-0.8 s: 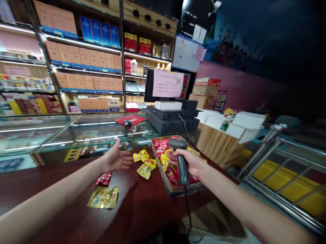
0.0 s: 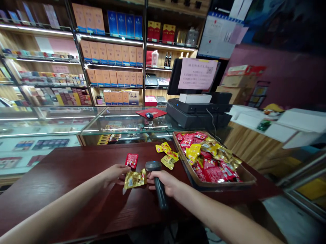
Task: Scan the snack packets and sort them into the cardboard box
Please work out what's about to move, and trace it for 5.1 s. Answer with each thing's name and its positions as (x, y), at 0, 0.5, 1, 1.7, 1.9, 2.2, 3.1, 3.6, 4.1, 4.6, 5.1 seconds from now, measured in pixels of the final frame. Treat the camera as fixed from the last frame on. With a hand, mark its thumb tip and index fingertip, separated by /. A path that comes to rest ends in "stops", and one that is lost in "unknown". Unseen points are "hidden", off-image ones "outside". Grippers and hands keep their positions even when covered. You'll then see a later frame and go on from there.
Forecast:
handheld barcode scanner: (157, 179) (169, 165) (175, 178) (179, 171) (182, 168) (207, 161) (233, 152) (162, 157) (143, 161) (155, 158) (158, 161)
gold foil snack packet: (135, 179) (154, 176) (160, 155) (159, 159) (165, 168) (184, 158) (210, 156) (209, 159) stops
red snack packet: (131, 161) (131, 161) (131, 161) (131, 161) (131, 161) (131, 161) (131, 161) (131, 161) (131, 160) (143, 154) (153, 142)
left hand: (134, 168)/(133, 170) (156, 171)/(155, 171) (163, 154)/(161, 154) (163, 157)/(162, 158) (168, 157)/(168, 164) (176, 135)/(185, 151) (189, 125)/(201, 141) (129, 136)/(139, 144) (126, 151)/(127, 155) (143, 152)/(141, 151) (154, 141)/(152, 141)
right hand: (150, 178)/(150, 176) (162, 164)/(161, 161) (168, 182)/(168, 181) (172, 174)/(170, 166) (175, 168)/(174, 162) (199, 159)/(198, 155) (224, 150)/(221, 145) (156, 155)/(155, 151) (138, 159)/(138, 158) (149, 156)/(150, 154) (153, 161)/(152, 162)

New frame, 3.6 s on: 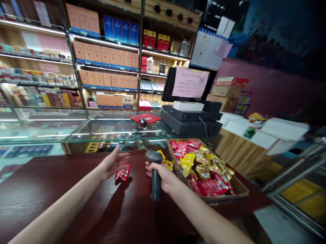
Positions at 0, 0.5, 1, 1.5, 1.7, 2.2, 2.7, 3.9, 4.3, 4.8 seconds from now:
handheld barcode scanner: (155, 169) (134, 173) (147, 170) (151, 174) (151, 172) (162, 163) (208, 145) (171, 179) stops
red snack packet: (122, 172) (121, 171) (135, 165) (146, 151) (145, 150) (149, 154) (189, 144) (184, 147) stops
yellow-gold snack packet: (162, 173) (162, 173) (162, 173) (162, 173) (162, 173) (162, 173) (162, 173) (162, 173) (160, 172) (153, 171)
left hand: (119, 146)/(130, 154) (115, 162)/(117, 166) (135, 163)/(132, 162) (147, 150)/(144, 150) (145, 150)/(143, 150) (143, 144)/(146, 149) (179, 124)/(181, 134) (142, 151)/(152, 158) (158, 166)/(161, 167) (153, 168)/(150, 168)
right hand: (149, 168)/(148, 163) (129, 171)/(129, 169) (141, 168)/(142, 165) (145, 173)/(144, 175) (145, 172)/(144, 174) (156, 154)/(158, 154) (200, 141)/(204, 141) (165, 175)/(165, 170) (165, 176)/(166, 172) (167, 178)/(166, 171)

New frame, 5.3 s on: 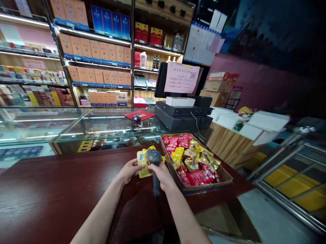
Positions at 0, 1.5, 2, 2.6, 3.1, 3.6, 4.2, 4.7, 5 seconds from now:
handheld barcode scanner: (155, 167) (199, 139) (208, 136) (160, 156) (157, 159) (153, 157) (143, 155) (152, 156) (167, 153)
yellow-gold snack packet: (144, 163) (174, 137) (184, 143) (184, 143) (184, 143) (184, 143) (184, 143) (184, 143) hidden
yellow snack packet: (151, 149) (151, 149) (151, 149) (151, 149) (148, 152) (144, 156) (135, 150) (141, 158) (152, 155)
left hand: (145, 166)/(146, 160) (171, 118)/(181, 129) (175, 115)/(180, 126) (141, 142)/(149, 151) (151, 155)/(151, 154) (143, 155)/(142, 154) (137, 149)/(135, 148) (140, 151)/(141, 152) (143, 137)/(153, 152)
right hand: (149, 166)/(148, 160) (190, 135)/(189, 134) (201, 132)/(201, 132) (154, 154)/(154, 152) (151, 157)/(152, 157) (148, 154)/(147, 153) (138, 155)/(138, 157) (147, 150)/(146, 151) (160, 149)/(158, 149)

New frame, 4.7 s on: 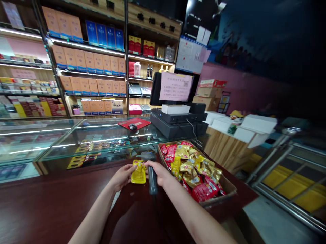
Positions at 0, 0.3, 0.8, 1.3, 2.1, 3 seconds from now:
handheld barcode scanner: (151, 170) (166, 166) (215, 149) (217, 149) (152, 170) (153, 176)
yellow snack packet: (139, 172) (150, 169) (192, 150) stops
yellow snack packet: (157, 167) (157, 167) (157, 167) (157, 167) (157, 167) (139, 164)
left hand: (137, 165)/(138, 165) (140, 150)/(151, 167) (186, 129)/(192, 148) (175, 127)/(176, 142) (141, 155)/(140, 154) (140, 167)/(139, 165)
right hand: (144, 164)/(144, 165) (159, 162)/(157, 162) (204, 144)/(205, 144) (208, 145)/(212, 146) (148, 165)/(148, 166) (148, 172)/(149, 170)

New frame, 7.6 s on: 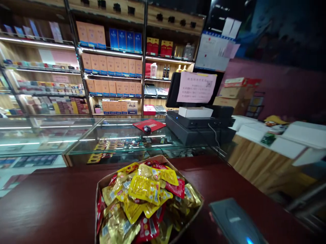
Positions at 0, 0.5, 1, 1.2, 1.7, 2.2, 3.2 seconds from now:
handheld barcode scanner: hidden hidden (182, 145) (207, 152) (191, 181) (188, 183) (202, 181)
shallow cardboard box: hidden hidden (132, 176) (135, 168) (138, 173) (132, 175) (139, 156)

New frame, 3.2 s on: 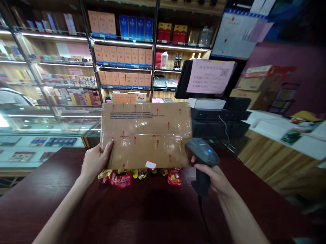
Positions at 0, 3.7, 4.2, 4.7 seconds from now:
handheld barcode scanner: (203, 161) (252, 206) (238, 236) outside
shallow cardboard box: (147, 137) (51, 175) stops
right hand: (195, 161)/(193, 159) (239, 210)/(226, 204) unknown

